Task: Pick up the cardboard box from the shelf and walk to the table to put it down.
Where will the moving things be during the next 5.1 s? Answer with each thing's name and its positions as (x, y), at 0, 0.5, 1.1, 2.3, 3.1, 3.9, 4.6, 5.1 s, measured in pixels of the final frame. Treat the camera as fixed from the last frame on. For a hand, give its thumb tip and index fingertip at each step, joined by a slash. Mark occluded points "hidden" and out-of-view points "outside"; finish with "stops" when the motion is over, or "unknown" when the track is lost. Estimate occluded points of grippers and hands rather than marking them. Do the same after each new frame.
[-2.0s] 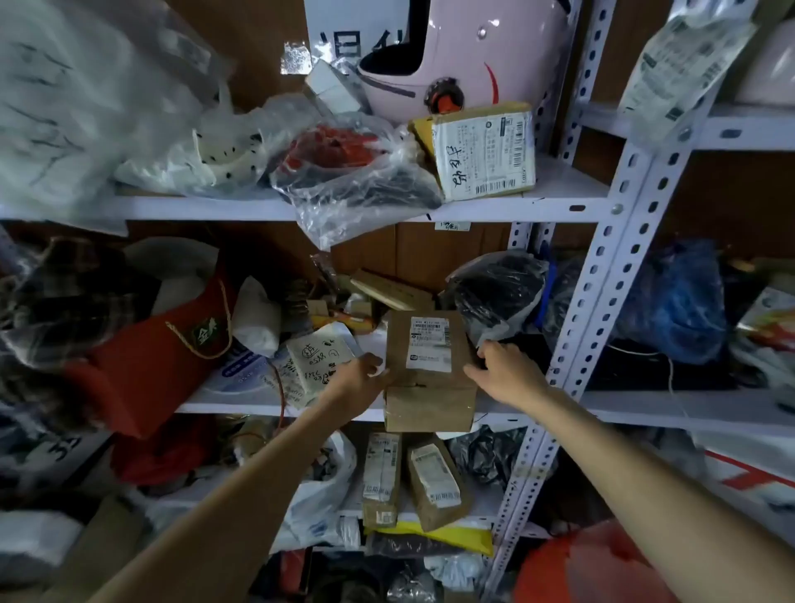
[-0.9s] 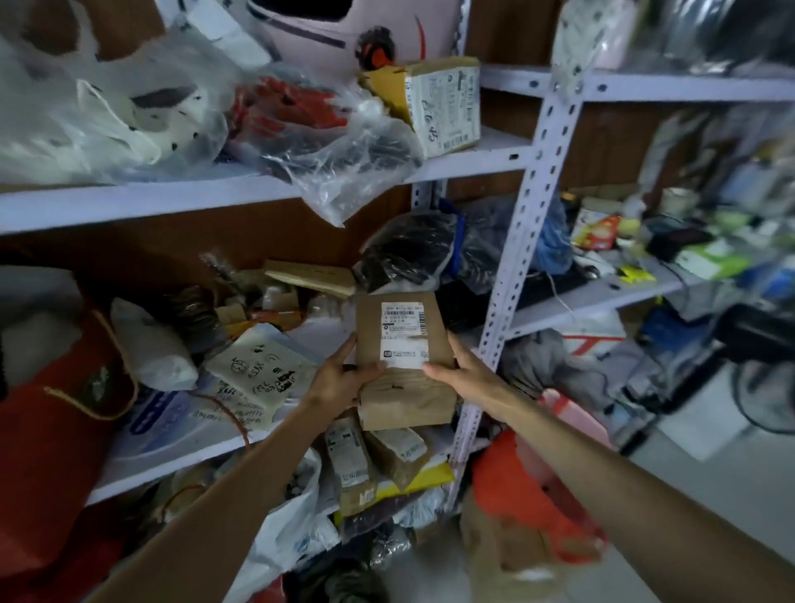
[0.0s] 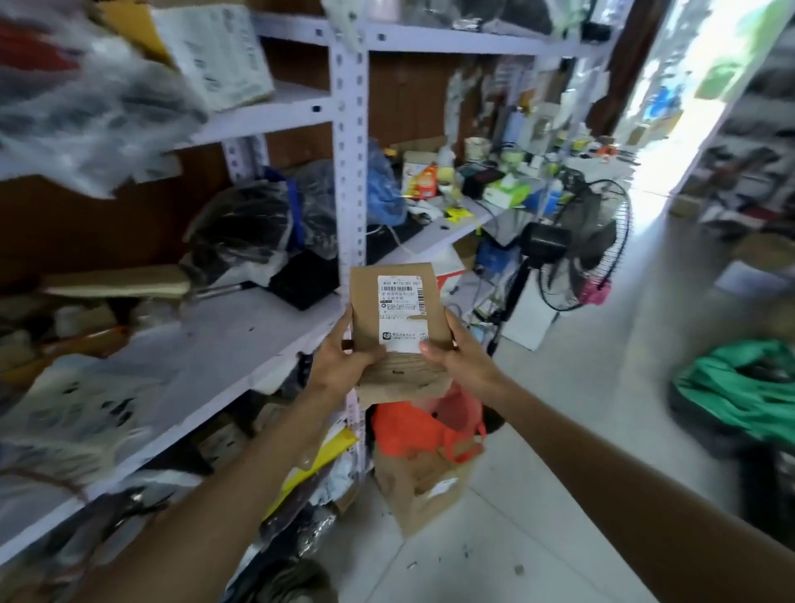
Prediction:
cardboard box with torn white label: (399, 329) (680, 329) outside outside hidden hidden hidden outside
left hand: (388, 350)/(355, 303) (659, 336)/(641, 289) outside outside outside unknown
right hand: (412, 341)/(435, 305) (690, 352)/(712, 333) outside outside unknown

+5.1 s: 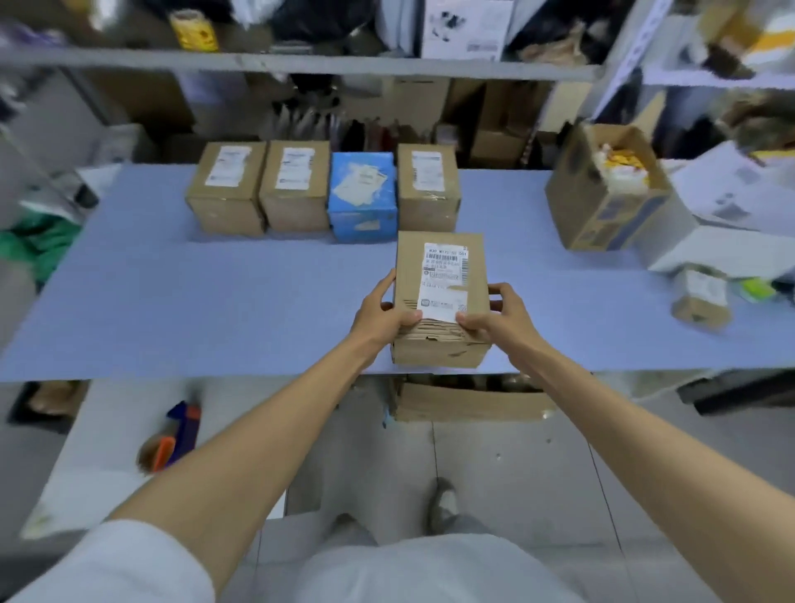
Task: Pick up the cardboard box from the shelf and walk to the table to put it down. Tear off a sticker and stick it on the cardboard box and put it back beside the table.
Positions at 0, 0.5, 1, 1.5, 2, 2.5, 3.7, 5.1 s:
cardboard box with torn white label: (441, 296) (406, 255) (395, 245) stops
yellow and red fragile sticker: (457, 259) (457, 259) (457, 259) (457, 259) (457, 259) (454, 257) (445, 222) (415, 209)
left hand: (420, 315)/(395, 270) (394, 278)/(367, 245) (385, 275)/(362, 242) (383, 266)/(359, 239) (383, 264)/(363, 232) (380, 255)/(362, 226) (385, 225)/(371, 200) (396, 211)/(398, 214)
right hand: (458, 316)/(477, 292) (423, 274)/(436, 255) (409, 264)/(424, 239) (411, 258)/(428, 232) (433, 242)/(427, 247) (457, 260)/(465, 254) (442, 222)/(446, 217) (409, 208)/(411, 201)

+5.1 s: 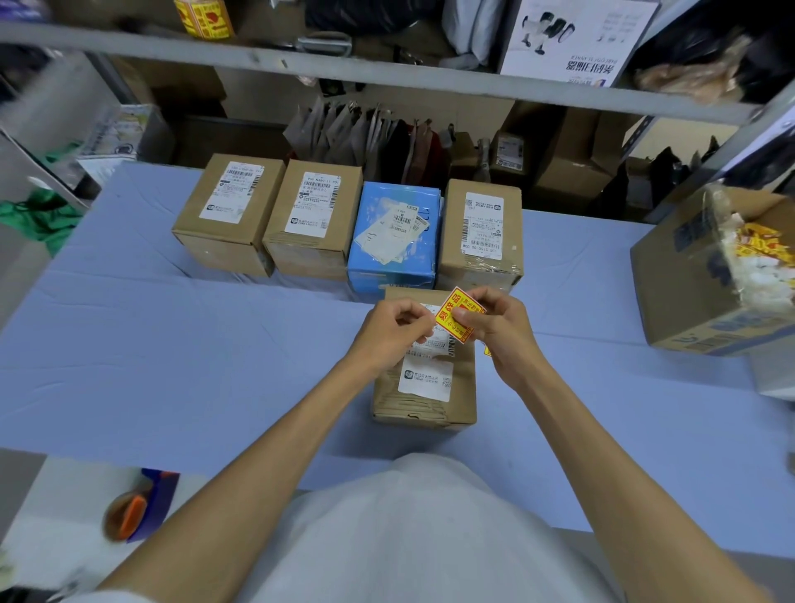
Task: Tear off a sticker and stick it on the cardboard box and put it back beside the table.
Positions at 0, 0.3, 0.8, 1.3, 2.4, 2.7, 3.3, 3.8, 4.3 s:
yellow and red fragile sticker: (461, 315) (461, 312) (445, 306) (439, 324) (444, 318) (459, 302) (454, 305) (452, 300) (437, 307)
left hand: (434, 316)/(437, 321) (435, 314)/(437, 318) (435, 311)/(437, 316) (440, 307)/(441, 310) (445, 294)/(437, 311) (404, 299)/(419, 301) (402, 310)/(413, 297) (467, 310)/(454, 297) (448, 299)/(439, 292)
right hand: (453, 312)/(457, 304) (454, 307)/(458, 300) (448, 309)/(460, 291) (442, 307)/(435, 304) (455, 304)/(445, 302) (481, 297)/(474, 298) (477, 299)/(469, 302) (471, 296)/(462, 296) (463, 304)/(443, 296)

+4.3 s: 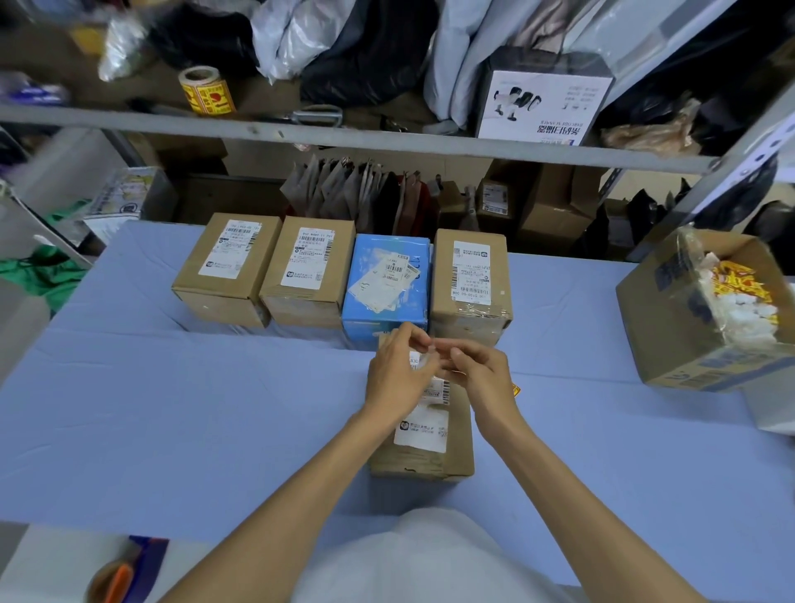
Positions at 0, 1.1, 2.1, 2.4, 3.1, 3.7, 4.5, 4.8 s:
yellow and red fragile sticker: (429, 358) (426, 410) (425, 425) stops
white sticker backing paper: hidden (394, 402) hidden hidden hidden hidden (414, 381) (444, 372)
left hand: (439, 349)/(430, 342) (411, 410)/(408, 402) (408, 422)/(393, 408) (420, 428)/(396, 405) (420, 418)/(396, 399) (421, 431)/(400, 403) (421, 360)/(417, 357) (438, 369)/(456, 357)
right hand: (454, 353)/(435, 346) (436, 417)/(446, 410) (440, 434)/(445, 426) (425, 441)/(446, 426) (419, 430)/(451, 416) (441, 400)/(453, 413) (419, 377)/(414, 367) (453, 366)/(449, 366)

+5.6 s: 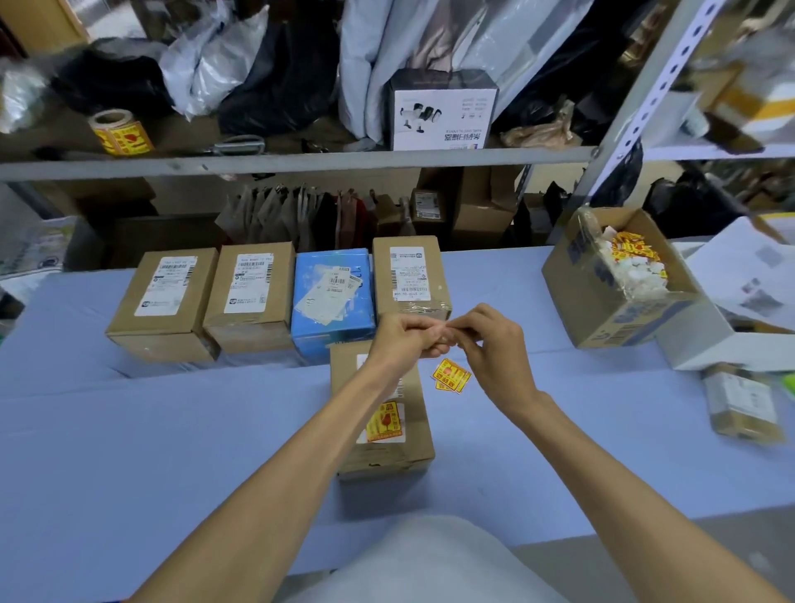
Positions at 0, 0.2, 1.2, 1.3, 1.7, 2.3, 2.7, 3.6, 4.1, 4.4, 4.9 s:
cardboard box with torn white label: (383, 413) (383, 413) (383, 413) (383, 413) (383, 413) (380, 404) (383, 412) (524, 333) (502, 279) stops
yellow and red fragile sticker: (384, 421) (384, 421) (384, 421) (384, 421) (384, 421) (383, 423) (386, 430) (535, 340) (514, 281) stops
left hand: (440, 329)/(447, 329) (479, 314)/(486, 317) (591, 261)/(584, 253) (575, 259)/(569, 250) (433, 308)/(431, 297) (363, 398)/(338, 367) (368, 427)/(327, 380) (518, 338)/(497, 290) (502, 278)/(474, 245) (501, 282)/(473, 253) (379, 280)/(370, 264)
right hand: (450, 328)/(448, 329) (490, 323)/(497, 333) (649, 265)/(663, 255) (641, 273)/(653, 263) (504, 289)/(506, 276) (403, 380)/(410, 361) (395, 414)/(410, 371) (547, 330)/(555, 311) (523, 271)/(528, 257) (519, 274)/(525, 261) (469, 274)/(460, 255)

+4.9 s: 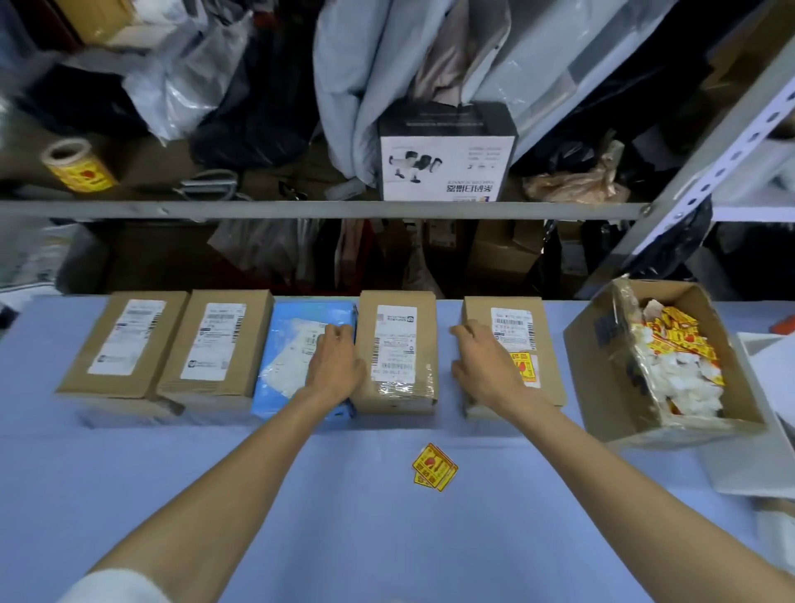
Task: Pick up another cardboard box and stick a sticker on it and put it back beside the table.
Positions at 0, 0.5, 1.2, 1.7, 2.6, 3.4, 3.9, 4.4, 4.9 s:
taped cardboard box with white label: (396, 349) (399, 348) (384, 469) (345, 534) (329, 519) (327, 521) (313, 561) stops
yellow and red fragile sticker: (435, 468) (435, 468) (435, 468) (435, 468) (431, 467) (448, 464) (371, 463) (344, 468) (343, 462)
left hand: (356, 356)/(349, 332) (391, 367)/(364, 340) (361, 498)/(346, 430) (317, 556)/(299, 496) (310, 515)/(286, 469) (310, 514)/(287, 470) (333, 486)/(329, 466) (317, 481)/(318, 481) (315, 482)/(310, 478)
right hand: (462, 360)/(456, 331) (410, 367)/(430, 342) (394, 500)/(432, 431) (352, 567)/(391, 485) (430, 478)/(445, 466) (441, 468)/(454, 463) (363, 473)/(380, 470) (342, 489)/(356, 482) (339, 483)/(354, 474)

